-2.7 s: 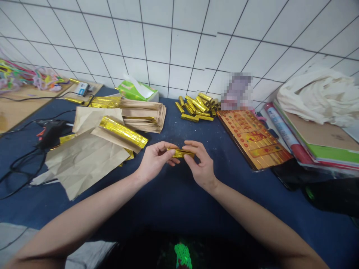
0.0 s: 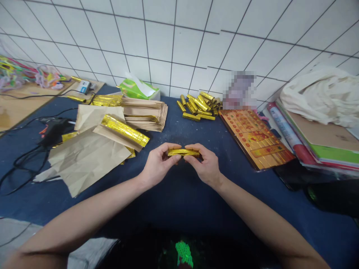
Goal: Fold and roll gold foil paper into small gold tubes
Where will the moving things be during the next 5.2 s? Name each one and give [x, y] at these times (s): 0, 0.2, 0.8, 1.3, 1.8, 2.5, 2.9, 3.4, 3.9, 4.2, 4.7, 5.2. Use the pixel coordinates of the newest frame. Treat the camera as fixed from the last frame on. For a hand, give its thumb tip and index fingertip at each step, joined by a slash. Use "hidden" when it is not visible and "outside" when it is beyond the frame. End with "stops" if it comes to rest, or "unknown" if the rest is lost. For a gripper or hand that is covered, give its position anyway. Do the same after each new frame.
small gold foil tube: [183, 152] [183, 154] [182, 156] [181, 155] [182, 150] [181, 157] [181, 158] [180, 156] [177, 149] [180, 149] [184, 147] [180, 143]
left hand: [183, 156]/[181, 149] [182, 154]/[181, 153] [180, 150]/[181, 152] [181, 154]/[181, 153] [175, 145]/[173, 147] [180, 153]/[177, 153] [182, 155]/[179, 156] [179, 151]/[175, 154] [178, 150]/[176, 145] [179, 151]/[176, 147] [175, 144]/[171, 146] [173, 145]/[172, 150]
right hand: [185, 157]/[184, 149] [185, 157]/[184, 154] [188, 153]/[184, 153] [183, 155]/[182, 153] [196, 143]/[188, 146] [187, 157]/[177, 156] [189, 159]/[177, 157] [190, 156]/[178, 153] [187, 152]/[183, 141] [186, 153]/[181, 148] [189, 151]/[187, 146] [192, 148]/[192, 146]

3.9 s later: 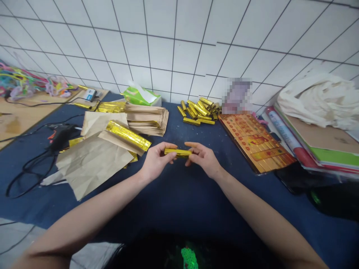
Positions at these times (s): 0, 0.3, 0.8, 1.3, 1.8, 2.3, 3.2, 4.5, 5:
small gold foil tube: [178, 152] [181, 153] [185, 151] [180, 146] [183, 149] [181, 156] [183, 154] [176, 154] [202, 119]
left hand: [179, 154]/[177, 148] [180, 154]/[177, 150] [176, 147]/[172, 150] [174, 148]/[173, 153] [177, 150]/[176, 154] [180, 160]/[183, 152] [177, 157]/[182, 152] [171, 146]/[169, 149] [176, 151]/[174, 156]
right hand: [188, 155]/[184, 145] [186, 156]/[182, 152] [190, 155]/[187, 150] [193, 151]/[192, 150] [189, 151]/[188, 149] [184, 155]/[182, 156] [183, 158]/[186, 149] [185, 154]/[182, 152] [204, 124]/[205, 120]

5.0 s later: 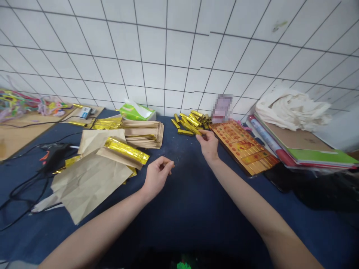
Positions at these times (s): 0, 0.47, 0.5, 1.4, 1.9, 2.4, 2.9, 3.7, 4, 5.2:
small gold foil tube: [195, 131] [196, 115] [196, 114] hidden hidden hidden hidden hidden hidden hidden
gold foil sheet with brown paper back: [127, 151] [127, 151] [127, 151] [127, 151] [127, 151] [130, 147] [128, 159] [166, 121] [191, 150] [183, 173]
folded bundle of gold foil sheets: [123, 155] [123, 155] [123, 155] [123, 155] [123, 155] [128, 152] [127, 163] stops
left hand: [174, 162]/[173, 167] [177, 166]/[175, 172] [177, 166]/[175, 172] [186, 185]/[184, 189] [189, 194]/[189, 196] [188, 191]/[188, 194] [188, 188]/[188, 191] [185, 186]/[186, 188] [189, 191]/[195, 173] [199, 228]/[189, 188]
right hand: [197, 134]/[198, 131] [200, 118]/[200, 116] [200, 118]/[200, 115] [160, 153]/[160, 155] [138, 166]/[141, 157] [149, 154]/[150, 157] [149, 143]/[150, 146] [187, 118]/[185, 118] [206, 161]/[200, 159] [171, 187]/[163, 169]

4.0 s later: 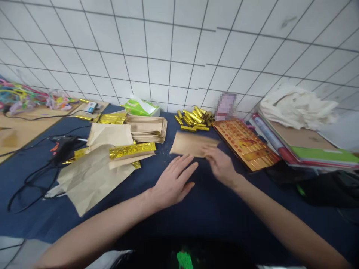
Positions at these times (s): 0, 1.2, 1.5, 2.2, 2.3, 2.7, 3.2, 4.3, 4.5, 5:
gold foil sheet with brown paper back: [194, 145] [186, 167] [186, 167] [183, 164] [182, 163] [183, 163] [183, 164] [182, 166] [182, 166] [183, 169]
left hand: [192, 183]/[197, 166] [200, 219]/[190, 182] [199, 219]/[193, 180] [180, 184]/[183, 179] [178, 179]/[180, 180] [175, 173]/[176, 176] [172, 173]/[172, 171] [193, 207]/[188, 174] stops
right hand: [208, 156]/[202, 154] [173, 180]/[166, 163] [175, 155]/[171, 145] [197, 178]/[192, 177] [196, 176]/[192, 177] [194, 170]/[193, 174] [194, 168]/[193, 172] [193, 167]/[194, 171] [195, 166]/[196, 167] [186, 199]/[187, 173]

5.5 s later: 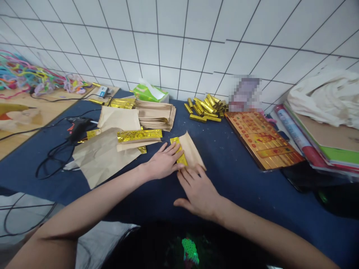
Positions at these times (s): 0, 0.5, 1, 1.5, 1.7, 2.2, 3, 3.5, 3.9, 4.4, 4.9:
gold foil sheet with brown paper back: [187, 152] [185, 157] [188, 159] [188, 159] [186, 158] [187, 159] [177, 159] [178, 159] [178, 153] stops
left hand: [183, 166]/[183, 152] [182, 168]/[184, 153] [183, 169]/[186, 152] [184, 169]/[187, 152] [184, 169]/[185, 154] [186, 197]/[187, 165] [174, 171]/[173, 165] [175, 180]/[172, 163] [173, 168]/[172, 162] [173, 164]/[172, 162] [171, 164]/[172, 161]
right hand: [173, 203]/[176, 174] [185, 153]/[180, 156] [188, 149]/[183, 139] [189, 149]/[184, 140] [184, 149]/[177, 145] [178, 154]/[174, 145] [179, 155]/[181, 146] [187, 173]/[183, 148] [191, 160]/[187, 159] [187, 153]/[188, 156] [185, 154]/[188, 154]

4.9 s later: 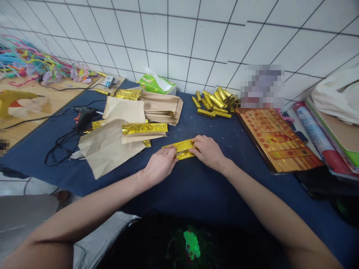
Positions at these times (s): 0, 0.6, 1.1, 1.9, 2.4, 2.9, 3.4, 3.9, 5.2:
left hand: [176, 159]/[176, 156] [176, 164]/[180, 157] [181, 182]/[179, 155] [190, 186]/[179, 154] [190, 191]/[186, 165] [182, 196]/[187, 161] [183, 196]/[188, 161] [184, 198]/[188, 162] [185, 210]/[190, 169]
right hand: [190, 150]/[193, 150] [190, 150]/[192, 150] [191, 149]/[190, 142] [180, 166]/[182, 149] [191, 159]/[183, 154] [190, 157]/[182, 150] [188, 156]/[183, 143] [179, 154]/[178, 138] [182, 147]/[180, 130]

